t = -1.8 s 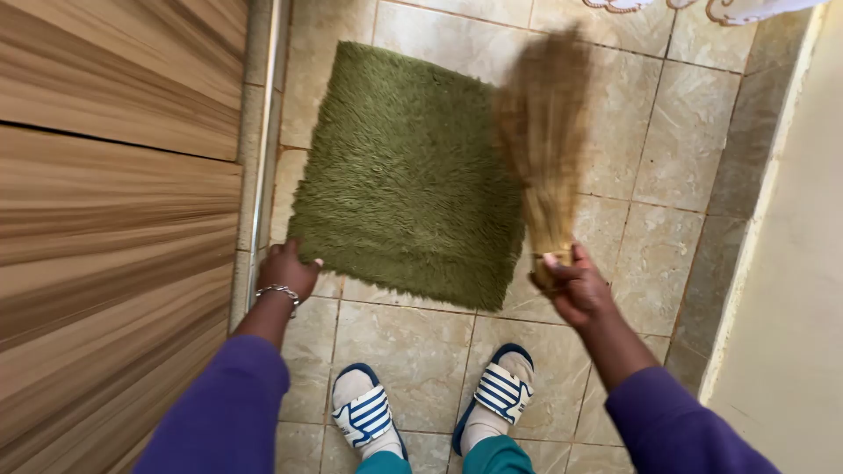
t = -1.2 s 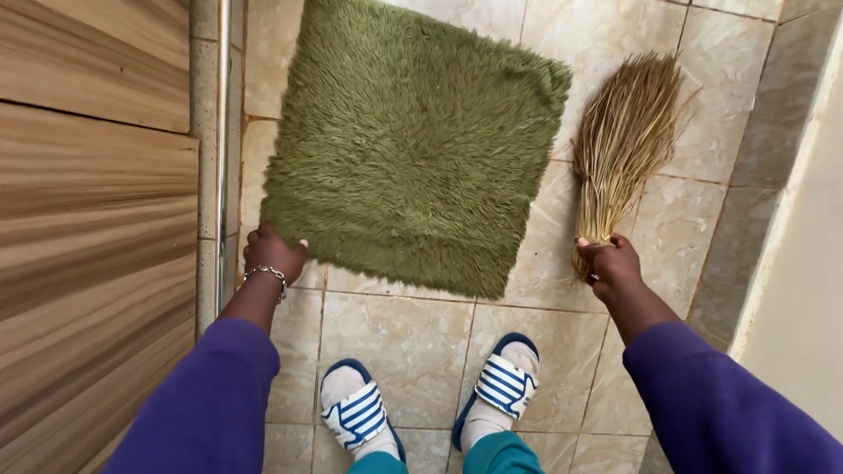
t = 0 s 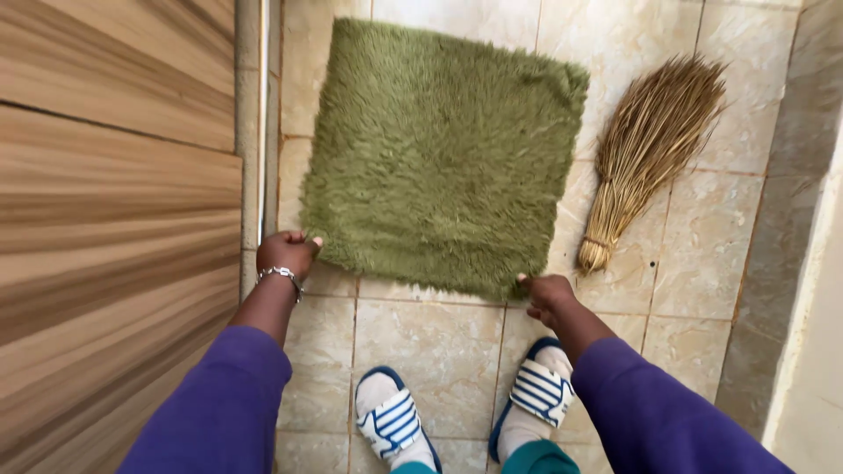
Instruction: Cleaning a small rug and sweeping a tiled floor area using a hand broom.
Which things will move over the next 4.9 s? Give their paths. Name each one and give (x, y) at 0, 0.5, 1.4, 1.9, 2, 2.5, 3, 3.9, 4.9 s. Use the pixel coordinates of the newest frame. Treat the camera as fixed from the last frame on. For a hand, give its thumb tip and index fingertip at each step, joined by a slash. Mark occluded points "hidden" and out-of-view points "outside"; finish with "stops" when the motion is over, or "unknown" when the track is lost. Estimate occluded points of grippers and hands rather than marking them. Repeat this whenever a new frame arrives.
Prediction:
green shaggy rug: (443, 158) (451, 171) (454, 205) (568, 377) hidden hidden hidden hidden hidden
left hand: (321, 241)/(307, 247) (334, 233)/(326, 235) (325, 242)/(319, 230) outside/(54, 86) unknown
right hand: (521, 276)/(531, 287) (524, 284)/(523, 280) (589, 294)/(605, 264) outside unknown

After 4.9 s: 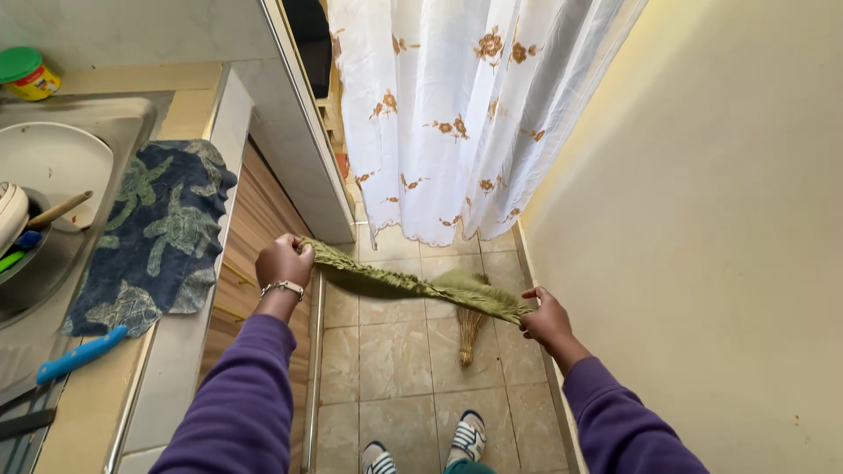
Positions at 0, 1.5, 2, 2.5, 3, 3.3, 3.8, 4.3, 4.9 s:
green shaggy rug: (415, 286) (394, 270) (410, 291) (411, 294) (410, 292) (405, 282) (394, 259) (383, 236) (383, 223)
straw hand broom: (470, 323) (470, 323) (470, 323) (473, 305) (474, 295) (477, 297) (466, 272) (454, 294) (441, 292)
left hand: (309, 245)/(300, 246) (380, 265)/(376, 264) (397, 281)/(393, 280) (398, 289)/(396, 288) (394, 284)/(391, 284) (391, 272)/(384, 273) (369, 217)/(362, 216) (353, 169)/(347, 175) (354, 148)/(342, 147)
right hand: (524, 319)/(524, 297) (458, 339)/(460, 333) (472, 352)/(481, 350) (461, 349)/(482, 345) (471, 330)/(478, 329) (473, 346)/(485, 340) (463, 327)/(484, 312) (467, 336)/(475, 299) (476, 340)/(466, 300)

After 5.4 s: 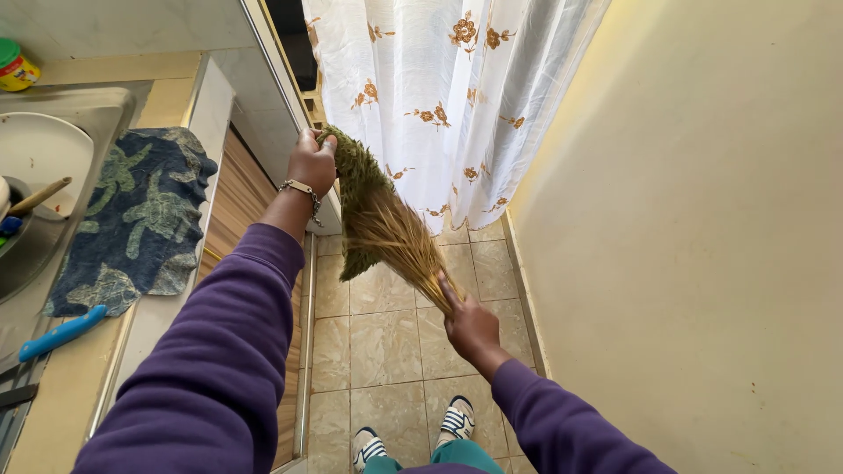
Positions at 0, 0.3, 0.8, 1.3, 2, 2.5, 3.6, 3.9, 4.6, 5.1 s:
green shaggy rug: (360, 198) (373, 210) (376, 211) (369, 219) (368, 221) (356, 227) (363, 184) (354, 191) (374, 191) (365, 188)
straw hand broom: (406, 250) (455, 244) (452, 288) (415, 286) (441, 286) (402, 237) (448, 287) (497, 258) (482, 263) (417, 229)
left hand: (334, 133)/(327, 134) (337, 140)/(329, 140) (342, 145)/(339, 147) (341, 150)/(340, 154) (333, 147)/(323, 148) (345, 143)/(336, 139) (334, 114)/(333, 110) (328, 113)/(326, 109) (340, 116)/(344, 116) (356, 106)/(366, 111)
right hand: (450, 309)/(444, 269) (471, 314)/(479, 271) (479, 343)/(473, 303) (459, 338)/(449, 301) (469, 324)/(459, 288) (449, 305)/(450, 261) (461, 325)/(472, 294) (489, 317)/(514, 284) (482, 325)/(501, 290) (448, 304)/(459, 262)

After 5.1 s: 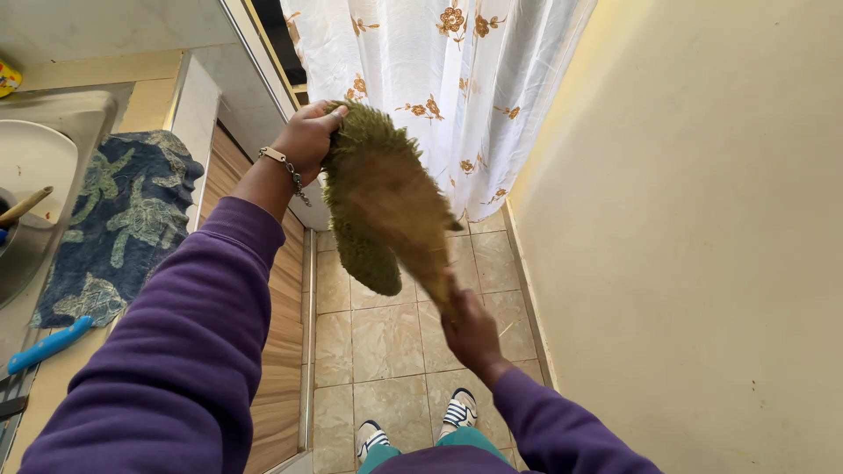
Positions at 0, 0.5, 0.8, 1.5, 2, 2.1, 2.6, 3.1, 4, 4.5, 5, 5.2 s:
green shaggy rug: (356, 191) (370, 187) (372, 181) (384, 148) (373, 154) (368, 155) (377, 153) (379, 151) (371, 155) (371, 141) stops
straw hand broom: (411, 230) (494, 263) (432, 234) (427, 235) (483, 216) (445, 206) (493, 234) (474, 270) (446, 208) (484, 204) (472, 253) (478, 176)
left hand: (343, 107)/(355, 111) (335, 94)/(348, 98) (346, 91)/(354, 93) (343, 77)/(348, 80) (325, 65)/(330, 69) (327, 66)/(332, 68) (322, 63)/(328, 65) (326, 60)/(334, 60) (326, 53)/(333, 51) (316, 43)/(324, 44) (312, 43)/(318, 44) (321, 47)/(326, 44)
right hand: (444, 307)/(454, 265) (487, 323)/(510, 290) (464, 317)/(476, 274) (463, 312)/(469, 267) (485, 299)/(511, 260) (465, 293)/(488, 250) (493, 312)/(517, 274) (483, 328)/(495, 290) (465, 294)/(482, 257) (479, 291)/(506, 257) (477, 317)/(491, 280) (469, 271)/(497, 235)

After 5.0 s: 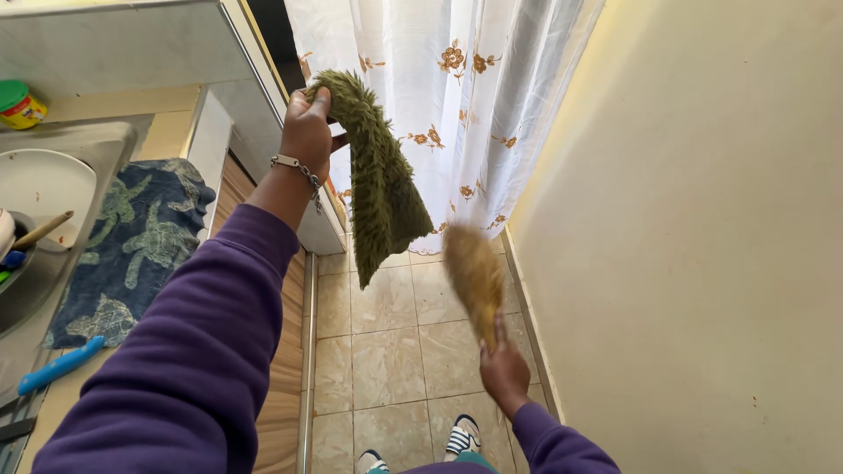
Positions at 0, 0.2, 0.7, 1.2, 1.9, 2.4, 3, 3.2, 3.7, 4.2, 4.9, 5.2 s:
green shaggy rug: (378, 180) (382, 181) (382, 177) (385, 194) (371, 203) (387, 233) (359, 255) (363, 273) (373, 241) (369, 225) (365, 226) (373, 221)
straw hand broom: (477, 283) (482, 210) (478, 275) (455, 331) (458, 328) (494, 301) (499, 295) (502, 305) (453, 310) (466, 314) (463, 324) (515, 237)
left hand: (326, 92)/(331, 92) (334, 95)/(339, 92) (330, 97)/(335, 93) (342, 105)/(345, 103) (337, 100)/(345, 102) (377, 151)/(349, 145) (371, 201)/(351, 195) (357, 197)/(361, 215) (378, 199)/(372, 204) (353, 157)/(341, 177) (351, 148)/(361, 164) (352, 143)/(365, 161)
right hand: (484, 348)/(497, 310) (476, 302)/(503, 267) (484, 340)/(502, 301) (490, 368)/(476, 334) (484, 363)/(481, 334) (494, 335)/(498, 320) (524, 330)/(495, 336) (516, 320)/(495, 327) (475, 352)/(473, 331) (468, 360)/(482, 340) (471, 374)/(478, 336) (494, 323)/(530, 289)

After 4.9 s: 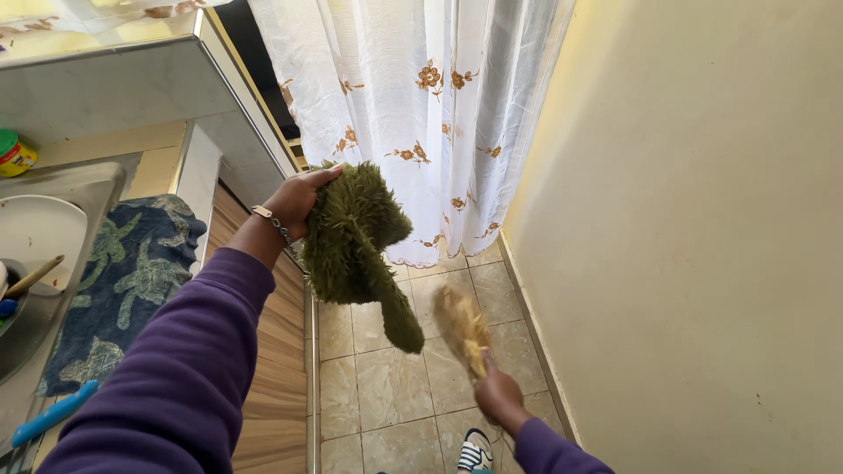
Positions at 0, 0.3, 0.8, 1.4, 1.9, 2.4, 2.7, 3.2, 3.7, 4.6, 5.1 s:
green shaggy rug: (356, 241) (363, 235) (359, 229) (355, 229) (349, 229) (350, 228) (338, 232) (356, 238) (358, 222) (347, 255) (342, 264)
straw hand broom: (462, 332) (506, 241) (474, 300) (455, 328) (447, 254) (471, 304) (419, 264) (475, 288) (414, 300) (464, 329) (428, 269)
left hand: (336, 165)/(347, 180) (337, 160)/(351, 176) (331, 152)/(346, 167) (336, 156)/(350, 175) (322, 147)/(340, 159) (320, 153)/(335, 166) (325, 150)/(340, 166) (317, 153)/(333, 169) (340, 152)/(353, 166) (341, 183)/(354, 197) (342, 188)/(353, 204)
right hand: (474, 382)/(478, 343) (491, 330)/(524, 294) (491, 375)/(497, 336) (485, 366)/(473, 333) (470, 340)/(495, 307) (488, 374)/(503, 345) (460, 342)/(475, 308) (495, 360)/(510, 331) (452, 348)/(455, 322) (495, 364)/(495, 335) (469, 343)/(470, 298)

